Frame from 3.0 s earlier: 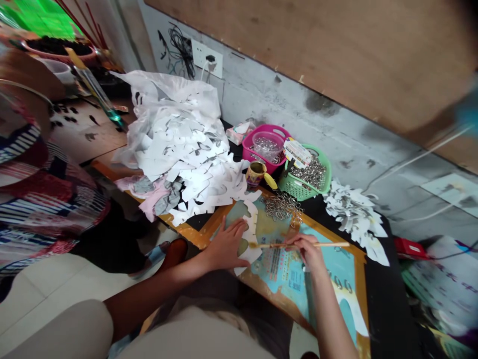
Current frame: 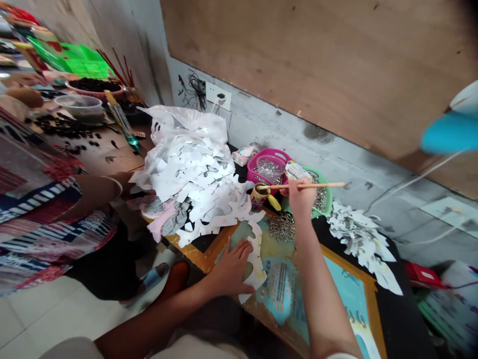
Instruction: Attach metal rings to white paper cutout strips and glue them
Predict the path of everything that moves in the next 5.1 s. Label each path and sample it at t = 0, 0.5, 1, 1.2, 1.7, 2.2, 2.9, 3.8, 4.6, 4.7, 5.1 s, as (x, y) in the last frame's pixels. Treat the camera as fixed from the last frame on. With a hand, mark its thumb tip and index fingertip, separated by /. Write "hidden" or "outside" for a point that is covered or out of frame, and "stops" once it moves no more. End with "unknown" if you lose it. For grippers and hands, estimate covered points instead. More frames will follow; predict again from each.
long wooden glue brush: (301, 185) (322, 261) (317, 276) (315, 271) (313, 274) (327, 287) (325, 294) (321, 285) (298, 294) (306, 300) (303, 280)
right hand: (288, 177)/(290, 187) (310, 251)/(313, 246) (303, 265)/(301, 266) (302, 263)/(300, 262) (302, 266)/(299, 263) (315, 273)/(311, 267) (312, 281)/(306, 275) (306, 268)/(303, 264) (284, 268)/(279, 262) (289, 271)/(282, 264) (290, 267)/(283, 265)

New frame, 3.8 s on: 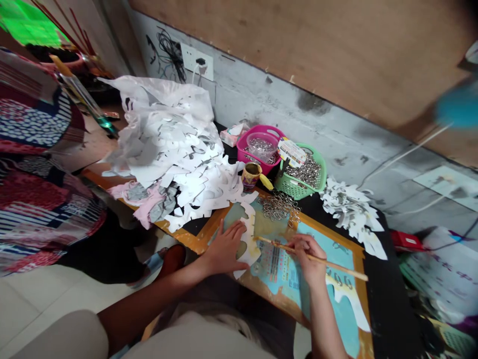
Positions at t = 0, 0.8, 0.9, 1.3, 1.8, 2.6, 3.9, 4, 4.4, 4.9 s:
long wooden glue brush: (311, 258) (290, 268) (297, 273) (295, 255) (313, 253) (281, 249) (294, 168) (302, 174) (298, 222) (289, 226)
left hand: (249, 268)/(248, 229) (250, 267)/(249, 231) (250, 267)/(249, 231) (250, 267)/(249, 230) (249, 268)/(248, 229) (244, 218)/(248, 212) stops
right hand: (297, 244)/(295, 240) (277, 245)/(271, 240) (281, 248)/(275, 242) (282, 244)/(275, 243) (296, 240)/(293, 235) (272, 239)/(271, 238) (284, 155)/(282, 171) (295, 161)/(294, 177) (285, 211)/(289, 227) (277, 215)/(283, 230)

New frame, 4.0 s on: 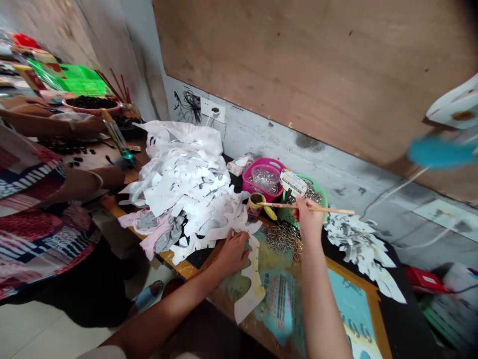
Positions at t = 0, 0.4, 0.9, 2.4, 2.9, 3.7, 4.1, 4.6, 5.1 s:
long wooden glue brush: (305, 207) (304, 256) (296, 261) (294, 262) (296, 267) (301, 265) (307, 267) (324, 288) (366, 337)
left hand: (246, 250)/(251, 241) (247, 251)/(251, 240) (247, 251)/(252, 241) (247, 253)/(250, 242) (248, 250)/(251, 240) (247, 250)/(251, 239) (247, 251)/(251, 239) (248, 250)/(252, 238) (249, 306)/(249, 292)
right hand: (298, 195)/(297, 210) (291, 243)/(296, 262) (283, 247)/(289, 265) (283, 253)/(291, 269) (285, 251)/(291, 269) (291, 250)/(295, 270) (295, 252)/(299, 271) (316, 267)/(315, 286) unknown

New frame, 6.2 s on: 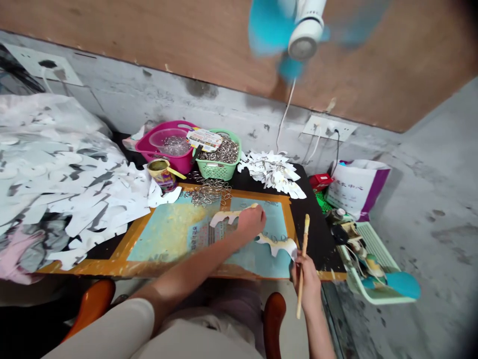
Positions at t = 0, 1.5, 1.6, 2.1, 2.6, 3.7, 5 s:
long wooden glue brush: (303, 264) (326, 255) (326, 256) (325, 257) stops
white notched paper strip: (234, 214) (256, 215) stops
left hand: (262, 213)/(261, 216) (273, 202)/(271, 198) (270, 202)/(268, 199) (265, 207)/(266, 208) (251, 204)/(252, 203) (236, 211)/(239, 212) (247, 205)/(249, 206)
right hand: (295, 267)/(294, 262) (316, 257)/(318, 251) stops

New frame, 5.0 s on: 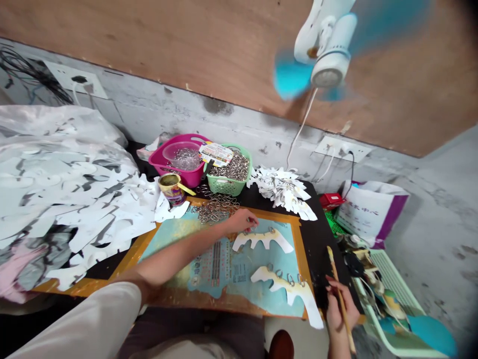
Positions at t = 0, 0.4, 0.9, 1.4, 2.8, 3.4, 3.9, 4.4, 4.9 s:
long wooden glue brush: (341, 297) (341, 298) (338, 288) (336, 290) (338, 296) (334, 284) (295, 239) (335, 266) (278, 218)
white notched paper strip: (264, 237) (264, 237) (264, 237) (264, 237) (264, 237) (264, 237) (263, 237) (293, 253) (245, 269)
left hand: (255, 226)/(257, 227) (258, 229)/(255, 226) (244, 215)/(240, 211) (213, 198)/(209, 193) (264, 228)/(265, 231) (264, 219)/(268, 222) (221, 229)/(222, 230) (155, 227)/(157, 222) (136, 234)/(135, 223)
right hand: (329, 289)/(330, 285) (329, 289)/(330, 285) (329, 291)/(329, 286) (328, 289)/(329, 284) (330, 290)/(328, 284) (323, 276)/(323, 271) (293, 248)/(289, 237) (325, 264)/(329, 261) (258, 207)/(251, 204)

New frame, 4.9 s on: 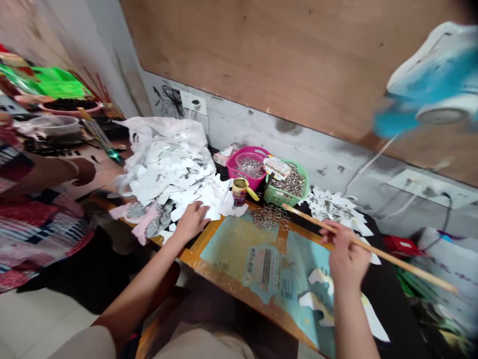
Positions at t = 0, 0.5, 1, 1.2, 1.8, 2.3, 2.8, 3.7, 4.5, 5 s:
long wooden glue brush: (362, 245) (250, 175) (287, 202) (291, 230) (294, 253) (282, 261) (268, 265) (255, 278) (257, 289) (262, 295)
white notched paper strip: hidden (220, 207) (233, 252) (235, 255) stops
left hand: (209, 218)/(209, 209) (215, 228)/(220, 226) (233, 277)/(233, 269) (232, 252)/(234, 244) (236, 220)/(237, 212) (239, 225)/(240, 229) (236, 237)/(241, 234) (238, 251)/(240, 227) (238, 264)/(240, 228) (238, 271)/(241, 230)
right hand: (340, 228)/(325, 223) (239, 176)/(243, 186) (287, 193)/(278, 201) (291, 221)/(285, 227) (283, 241)/(281, 240) (267, 247)/(265, 244) (258, 251)/(253, 245) (249, 263)/(240, 251) (244, 274)/(239, 271) (251, 272)/(243, 272)

